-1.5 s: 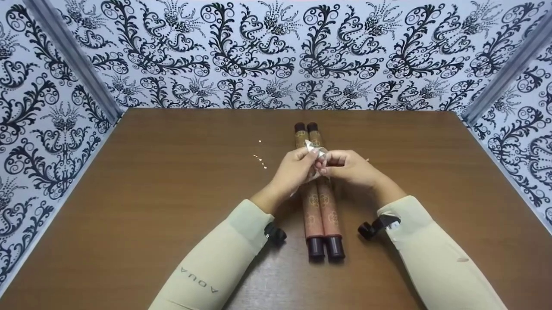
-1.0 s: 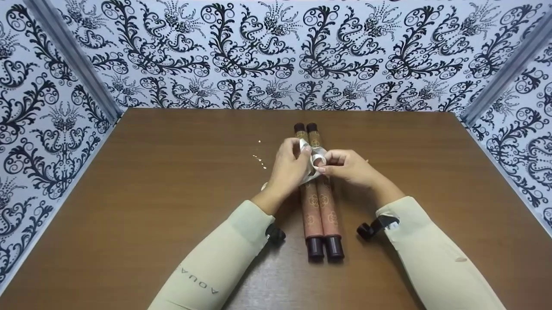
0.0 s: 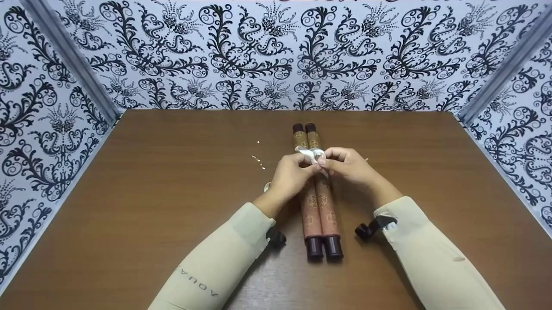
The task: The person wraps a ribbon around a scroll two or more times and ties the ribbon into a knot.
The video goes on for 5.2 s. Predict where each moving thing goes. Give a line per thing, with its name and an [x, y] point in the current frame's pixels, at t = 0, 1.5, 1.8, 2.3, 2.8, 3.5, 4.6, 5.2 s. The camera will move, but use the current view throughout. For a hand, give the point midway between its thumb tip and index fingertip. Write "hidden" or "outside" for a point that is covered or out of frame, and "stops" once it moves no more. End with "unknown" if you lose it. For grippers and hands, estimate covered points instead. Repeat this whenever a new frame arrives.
white satin ribbon: [312, 156] [322, 155] [324, 155] [329, 159] [334, 163] [316, 157] [319, 163] [319, 163]
right hand: [321, 165] [361, 131] [377, 127] [376, 152] [370, 150] [321, 167] stops

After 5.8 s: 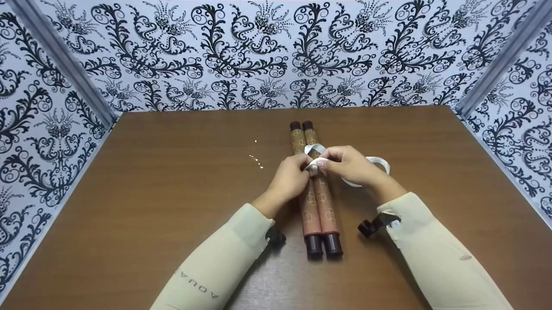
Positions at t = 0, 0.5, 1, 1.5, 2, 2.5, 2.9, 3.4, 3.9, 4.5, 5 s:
white satin ribbon: [317, 161] [318, 164] [322, 163] [321, 158] [319, 166] [311, 164] [308, 163] [309, 167] [310, 171] stops
left hand: [314, 173] [313, 170] [325, 172] [324, 165] [318, 158] [305, 160] [285, 165] [275, 170] [270, 170] [268, 175] [261, 173]
right hand: [318, 168] [318, 167] [318, 165] [320, 162] [319, 161] [320, 162] [320, 165] [329, 169] [333, 172] stops

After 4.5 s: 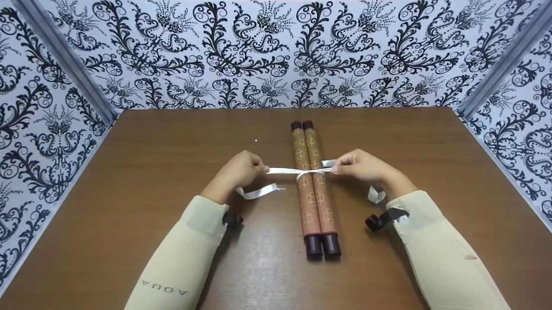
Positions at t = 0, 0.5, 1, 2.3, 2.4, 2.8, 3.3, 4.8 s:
left hand: [268, 175] [261, 173] [249, 165] [293, 176] [294, 179] [304, 175] [309, 164] [305, 156]

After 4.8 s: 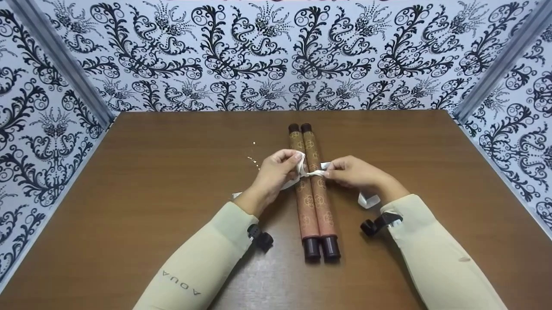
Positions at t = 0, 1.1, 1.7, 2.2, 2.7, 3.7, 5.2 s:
right hand: [329, 181] [349, 162] [356, 161] [356, 146] [328, 126] [262, 133] [305, 168]

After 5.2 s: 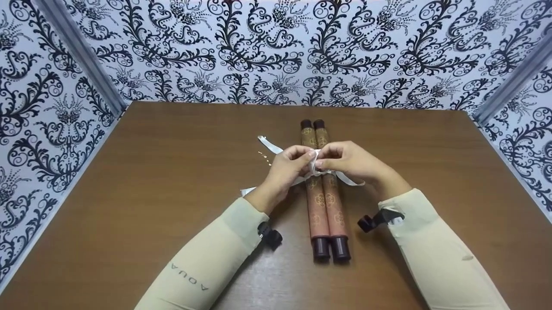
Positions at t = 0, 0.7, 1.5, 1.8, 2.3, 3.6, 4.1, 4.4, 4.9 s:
left hand: [318, 156] [321, 157] [309, 147] [309, 147] [303, 152] [361, 227] [379, 266] [381, 242] [320, 150]

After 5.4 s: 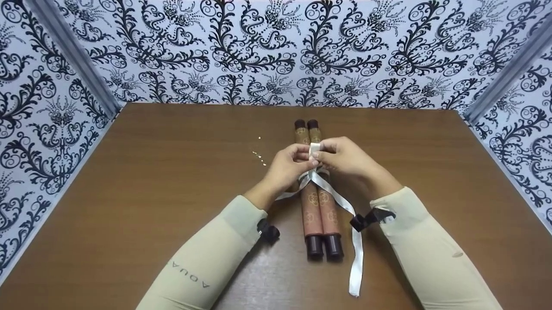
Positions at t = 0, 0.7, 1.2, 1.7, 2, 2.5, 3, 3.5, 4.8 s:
left hand: [318, 159] [309, 155] [307, 154] [307, 154] [307, 154] [307, 155] [308, 154] [309, 155] [296, 167]
right hand: [315, 160] [321, 185] [335, 188] [345, 198] [346, 197] [333, 166] [314, 162] [314, 165] [320, 164]

